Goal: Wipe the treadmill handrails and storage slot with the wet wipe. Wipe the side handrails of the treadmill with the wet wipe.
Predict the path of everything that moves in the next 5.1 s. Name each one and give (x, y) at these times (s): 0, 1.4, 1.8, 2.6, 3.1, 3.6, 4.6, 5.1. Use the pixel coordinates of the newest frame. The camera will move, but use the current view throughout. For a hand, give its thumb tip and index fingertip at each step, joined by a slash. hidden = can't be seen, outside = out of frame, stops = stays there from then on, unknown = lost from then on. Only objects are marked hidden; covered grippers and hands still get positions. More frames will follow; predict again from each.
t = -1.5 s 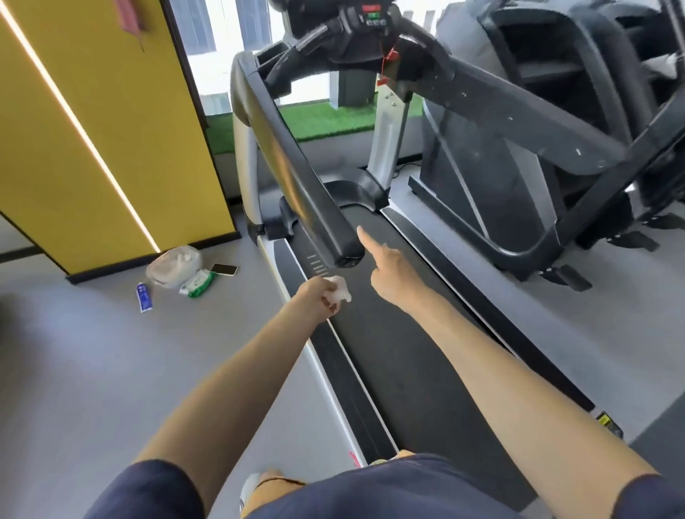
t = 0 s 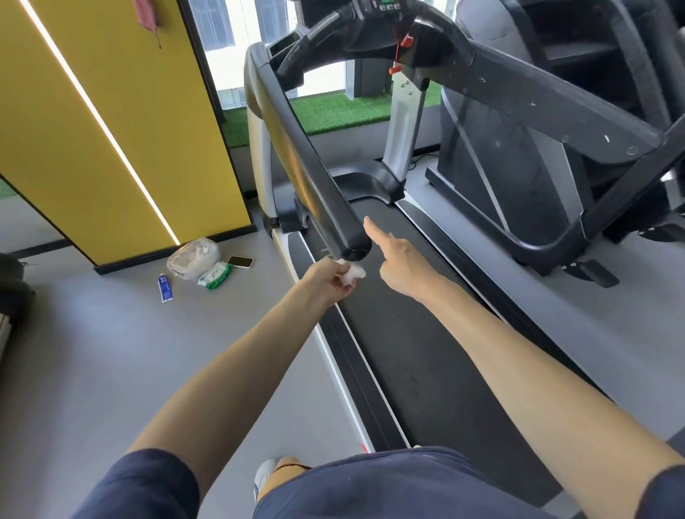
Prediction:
white wet wipe: (352, 273) (350, 269) (355, 255) (452, 188) (488, 162) (473, 76) (365, 60) (291, 31)
left hand: (344, 276)/(350, 268) (347, 274)/(350, 267) (351, 267)/(356, 266) (451, 177)/(454, 175) (493, 146)/(501, 151) (475, 57)/(482, 70) (371, 55)/(369, 54) (294, 30)/(295, 28)
right hand: (397, 266)/(369, 219) (397, 268)/(370, 216) (393, 267)/(370, 217) (455, 201)/(464, 176) (488, 154)/(488, 163) (477, 79)/(474, 79) (373, 58)/(364, 54) (321, 23)/(320, 32)

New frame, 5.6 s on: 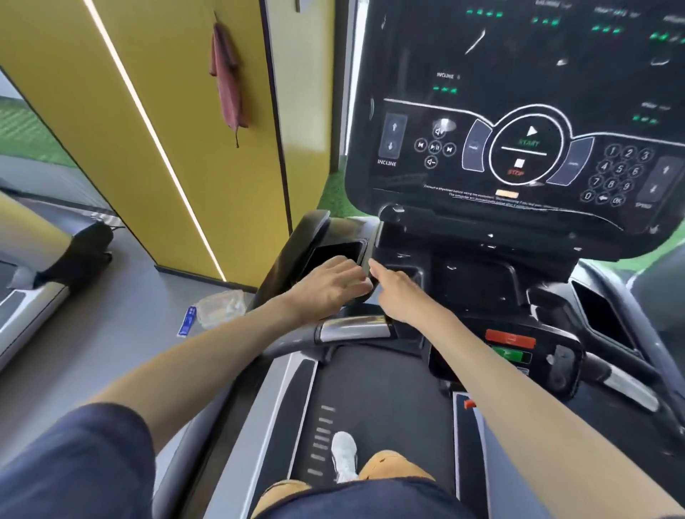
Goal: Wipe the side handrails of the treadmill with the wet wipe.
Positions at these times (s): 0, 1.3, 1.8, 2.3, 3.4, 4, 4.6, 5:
white wet wipe: hidden hidden hidden hidden (377, 263) (301, 265) (290, 438) (279, 388)
left hand: (355, 280)/(366, 285) (271, 291)/(284, 299) (257, 300)/(288, 315) (293, 286)/(316, 305) (352, 267)/(378, 264) (285, 270)/(301, 258) (297, 441)/(295, 420) (294, 394)/(303, 389)
right hand: (387, 292)/(371, 259) (379, 296)/(369, 290) (381, 296)/(369, 291) (376, 293)/(363, 277) (391, 276)/(391, 255) (373, 286)/(358, 282) (350, 400)/(336, 403) (335, 378)/(316, 345)

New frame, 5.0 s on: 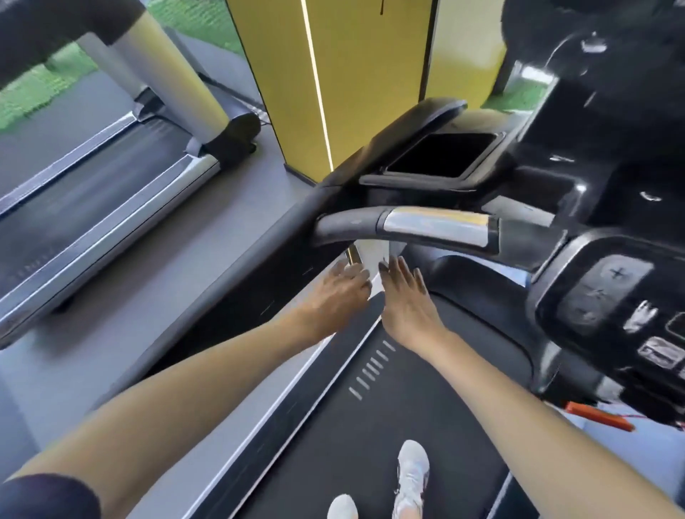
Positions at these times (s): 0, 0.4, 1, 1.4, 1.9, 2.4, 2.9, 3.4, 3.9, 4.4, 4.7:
white wet wipe: (324, 275) (336, 247) (356, 220) (357, 236) (362, 238) (380, 215) (384, 214) (385, 214) (340, 257) (346, 240) (347, 214)
left hand: (343, 295)/(354, 295) (330, 272)/(343, 250) (360, 246)/(366, 218) (350, 254)/(358, 232) (354, 256)/(357, 230) (374, 236)/(381, 211) (378, 239)/(388, 210) (389, 236)/(398, 210) (334, 281)/(345, 257) (350, 260)/(353, 240) (350, 234)/(355, 214)
right hand: (394, 299)/(385, 253) (390, 271)/(379, 233) (393, 219)/(395, 192) (398, 221)/(400, 193) (401, 221)/(404, 198) (404, 225)/(402, 203) (409, 231)/(402, 205) (415, 234)/(404, 207) (400, 222)/(408, 198) (386, 256)/(379, 220) (371, 237)/(373, 202)

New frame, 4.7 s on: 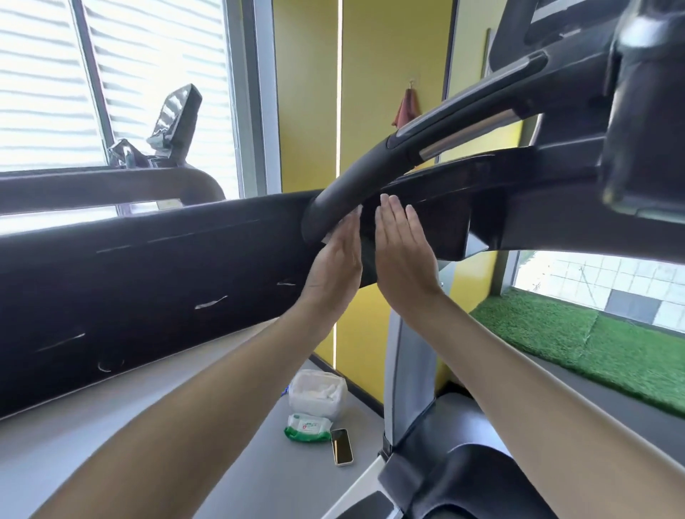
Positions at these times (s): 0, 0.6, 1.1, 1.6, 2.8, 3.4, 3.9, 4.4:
white wet wipe: (351, 215) (349, 248) (322, 275) (304, 248) (288, 241) (300, 284) (221, 280) (181, 307)
left hand: (351, 254)/(361, 211) (355, 287)/(361, 243) (323, 316)/(330, 266) (302, 295)/(314, 242) (290, 296)/(297, 238) (299, 333)/(311, 281) (250, 329)/(226, 276) (210, 351)/(186, 300)
right hand: (376, 243)/(382, 199) (383, 249)/(390, 203) (373, 280)/(362, 241) (341, 250)/(325, 206) (337, 247)/(327, 201) (322, 249)/(322, 203) (307, 271)/(295, 221) (302, 269)/(300, 223)

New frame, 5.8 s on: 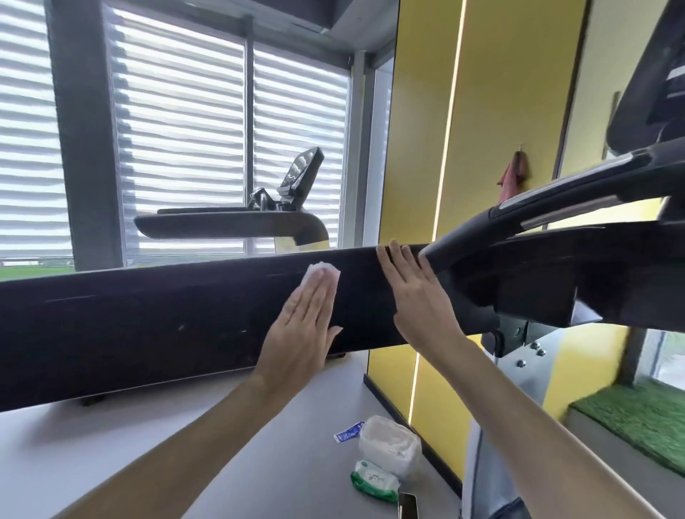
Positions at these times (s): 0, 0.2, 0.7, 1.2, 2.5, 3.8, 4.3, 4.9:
white wet wipe: (322, 274) (376, 275) (357, 278) (293, 290) (216, 292) (60, 298) outside outside
left hand: (340, 318)/(326, 273) (389, 318)/(380, 269) (368, 321)/(358, 275) (315, 326)/(310, 287) (233, 334)/(217, 292) (103, 346)/(71, 299) outside (24, 395)/(3, 342)
right hand: (399, 290)/(384, 236) (405, 297)/(397, 242) (401, 301)/(396, 239) (310, 290)/(297, 244) (293, 295)/(299, 243) (188, 301)/(210, 259) (23, 322)/(51, 270) (57, 318)/(63, 272)

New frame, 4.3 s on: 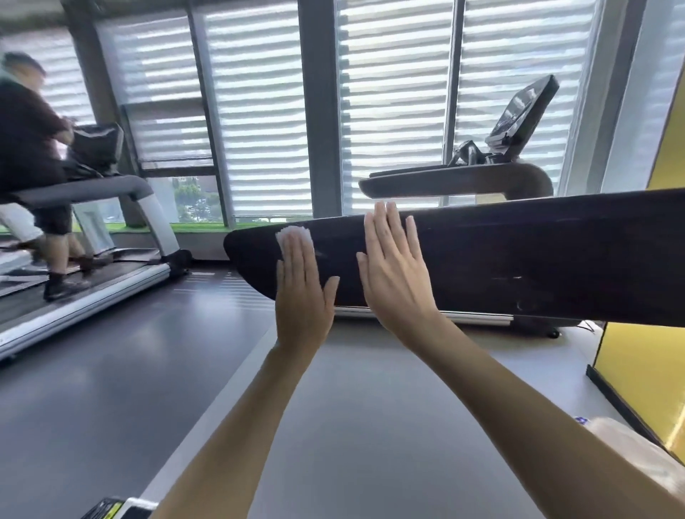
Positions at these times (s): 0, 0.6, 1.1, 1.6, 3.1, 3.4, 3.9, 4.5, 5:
white wet wipe: (293, 238) (338, 260) (287, 246) (231, 248) (223, 267) (316, 285) (311, 281) (342, 280) (288, 271)
left hand: (330, 268)/(302, 237) (355, 297)/(345, 259) (316, 279)/(293, 246) (262, 281)/(239, 244) (225, 305)/(229, 275) (319, 311)/(319, 284) (318, 312)/(312, 282) (351, 311)/(346, 282) (300, 312)/(286, 278)
right hand: (365, 245)/(375, 209) (375, 246)/(381, 211) (383, 246)/(381, 210) (389, 251)/(380, 212) (392, 256)/(379, 214) (393, 256)/(380, 213) (391, 257)/(380, 215) (468, 320)/(456, 274) (447, 317)/(443, 274)

